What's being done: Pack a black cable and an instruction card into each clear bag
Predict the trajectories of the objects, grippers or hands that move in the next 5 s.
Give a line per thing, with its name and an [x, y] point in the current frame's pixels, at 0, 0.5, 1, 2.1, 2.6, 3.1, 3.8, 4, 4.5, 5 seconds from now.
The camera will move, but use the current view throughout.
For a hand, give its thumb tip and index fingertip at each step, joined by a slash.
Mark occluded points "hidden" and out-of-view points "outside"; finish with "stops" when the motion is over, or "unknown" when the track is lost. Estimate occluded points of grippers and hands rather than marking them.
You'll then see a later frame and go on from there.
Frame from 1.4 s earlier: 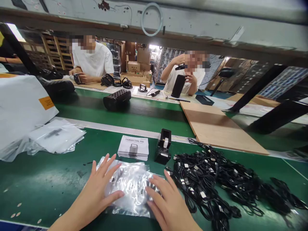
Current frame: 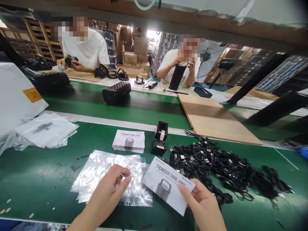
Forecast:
white instruction card: [167, 184] [170, 190] [166, 190] [158, 213] [157, 209] [151, 198] [118, 173] stops
coiled black cable: hidden hidden hidden hidden hidden hidden hidden [182, 161] [195, 160] [207, 157]
left hand: [130, 177]/[131, 176] [138, 185]/[132, 186] [138, 183]/[137, 189] [140, 187]/[140, 187] [142, 195]/[142, 190] [142, 193]/[143, 197] [142, 182]/[138, 190] [141, 182]/[138, 189] [141, 182]/[138, 189] [141, 184]/[138, 189]
right hand: [176, 182]/[178, 183] [181, 183]/[180, 185] [180, 186]/[177, 186] [169, 203]/[176, 221] [171, 211]/[167, 202] [163, 203]/[163, 210] [171, 163]/[177, 169] [178, 161]/[181, 167] [195, 152]/[189, 154] [208, 149]/[204, 152]

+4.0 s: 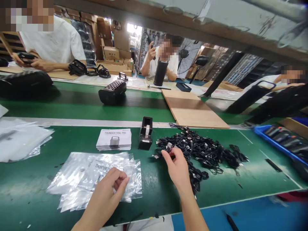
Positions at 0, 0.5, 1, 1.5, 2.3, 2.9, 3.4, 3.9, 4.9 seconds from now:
white instruction card: [104, 175] [106, 173] [105, 172] [104, 172] [106, 177] [98, 193] [114, 172] [123, 161] [123, 164]
clear plastic bag: [91, 175] [92, 172] [92, 174] [93, 173] [104, 186] [81, 205] [109, 183] [120, 164] [120, 168]
coiled black cable: [166, 152] [176, 148] [186, 144] [136, 177] [113, 179] [83, 207] [108, 180] [122, 169] [120, 174]
left hand: [128, 178]/[126, 186] [128, 178]/[126, 186] [128, 180]/[126, 186] [127, 179]/[126, 184] [108, 162]/[109, 167] [95, 179]/[114, 164] [106, 154]/[115, 161] [116, 159]/[120, 157] [118, 161]/[120, 164]
right hand: [163, 152]/[166, 157] [176, 142]/[171, 144] [186, 137]/[184, 140] [141, 183]/[138, 189] [111, 177]/[110, 184] [100, 188]/[110, 181] [134, 153]/[133, 143] [133, 154]/[131, 153] [144, 136]/[144, 140]

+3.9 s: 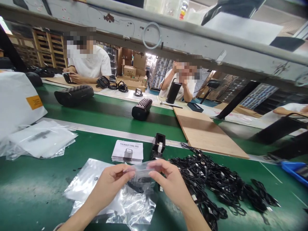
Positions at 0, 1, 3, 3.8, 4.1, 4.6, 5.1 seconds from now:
white instruction card: [128, 150] [128, 150] [126, 150] [139, 201] [182, 205] [178, 217] outside
clear plastic bag: hidden [102, 183] [102, 183] [102, 183] [102, 183] [111, 185] [110, 186]
coiled black cable: [139, 184] [134, 188] hidden hidden hidden hidden hidden
left hand: [134, 172]/[137, 171] [134, 174]/[135, 178] outside [130, 183]/[133, 185] [152, 209]/[149, 209] [149, 201]/[148, 217] [150, 210]/[150, 216]
right hand: [151, 170]/[148, 169] [160, 152]/[158, 156] [132, 166]/[127, 154] [160, 193]/[157, 190] [197, 210]/[193, 205] [194, 226]/outside outside

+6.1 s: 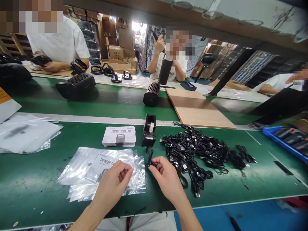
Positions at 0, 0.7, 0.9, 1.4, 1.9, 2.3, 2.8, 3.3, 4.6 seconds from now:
white instruction card: [107, 167] [105, 168] [101, 167] [104, 180] outside [122, 189] [123, 172] [124, 164] [125, 160]
clear plastic bag: [95, 167] [96, 169] [94, 168] [104, 182] hidden [113, 201] [122, 168] [123, 161] [123, 165]
coiled black cable: [151, 158] [126, 164] [118, 161] [115, 165] [110, 183] [104, 201] [119, 175] [118, 169] [119, 173]
left hand: [132, 169]/[131, 176] [131, 172]/[131, 177] [127, 168]/[127, 175] [106, 157]/[106, 168] unknown
right hand: [150, 166]/[150, 164] [135, 170]/[131, 169] [129, 163]/[123, 163] [121, 177]/[109, 160] [106, 214]/[97, 201] [139, 204]/[146, 192] [145, 157]/[141, 137] [148, 142]/[140, 137] [147, 138]/[148, 144]

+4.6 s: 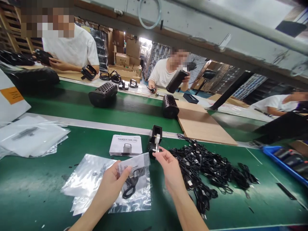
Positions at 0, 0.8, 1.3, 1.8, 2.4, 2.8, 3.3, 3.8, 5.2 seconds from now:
white instruction card: [135, 172] [131, 179] hidden hidden hidden hidden hidden hidden hidden
white instruction card: [126, 145] [126, 145] [123, 144] [109, 160] [155, 182] [151, 183] [139, 197] [115, 171] [131, 167]
clear plastic bag: [134, 178] [131, 187] hidden hidden hidden hidden hidden hidden hidden
clear plastic bag: [91, 177] [91, 177] [91, 177] [91, 177] [91, 177] [102, 178] [104, 178] [112, 178] [129, 189]
coiled black cable: [130, 187] [129, 199] hidden hidden hidden hidden hidden hidden hidden
left hand: [133, 165]/[133, 166] [133, 175]/[130, 180] unknown
right hand: [157, 150]/[156, 157] [135, 174]/[145, 190] [129, 159]/[126, 147] [127, 164]/[121, 165] [165, 188]/[167, 196] [161, 188]/[162, 195] [147, 203]/[146, 207] [132, 195]/[133, 201] [132, 192]/[130, 189]

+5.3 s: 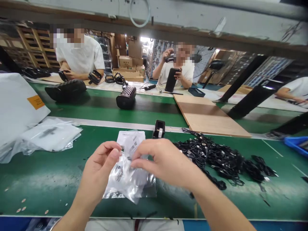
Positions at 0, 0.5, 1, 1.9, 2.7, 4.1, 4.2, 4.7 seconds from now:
white instruction card: [134, 148] [143, 178] [143, 174] [140, 168] [138, 165] hidden hidden hidden
white instruction card: [126, 137] [126, 137] [126, 137] [126, 137] [126, 137] [122, 142] [109, 168] [171, 179]
clear plastic bag: [131, 171] hidden [137, 177] [138, 170] [135, 168] hidden hidden hidden
coiled black cable: [123, 168] [137, 191] [141, 178] [137, 176] [136, 176] hidden hidden hidden
left hand: [118, 150]/[119, 148] [137, 175]/[139, 172] [131, 157]/[134, 163] [123, 149]/[133, 146] [134, 156]/[133, 159] [57, 184]/[77, 180] [86, 171]/[101, 171] [145, 185]/[138, 182]
right hand: [133, 165]/[133, 168] [156, 190]/[157, 191] [161, 160]/[157, 155] [158, 162]/[145, 163] [157, 144]/[156, 148] [133, 145]/[129, 148] [127, 163]/[121, 166] [181, 174]/[175, 171]

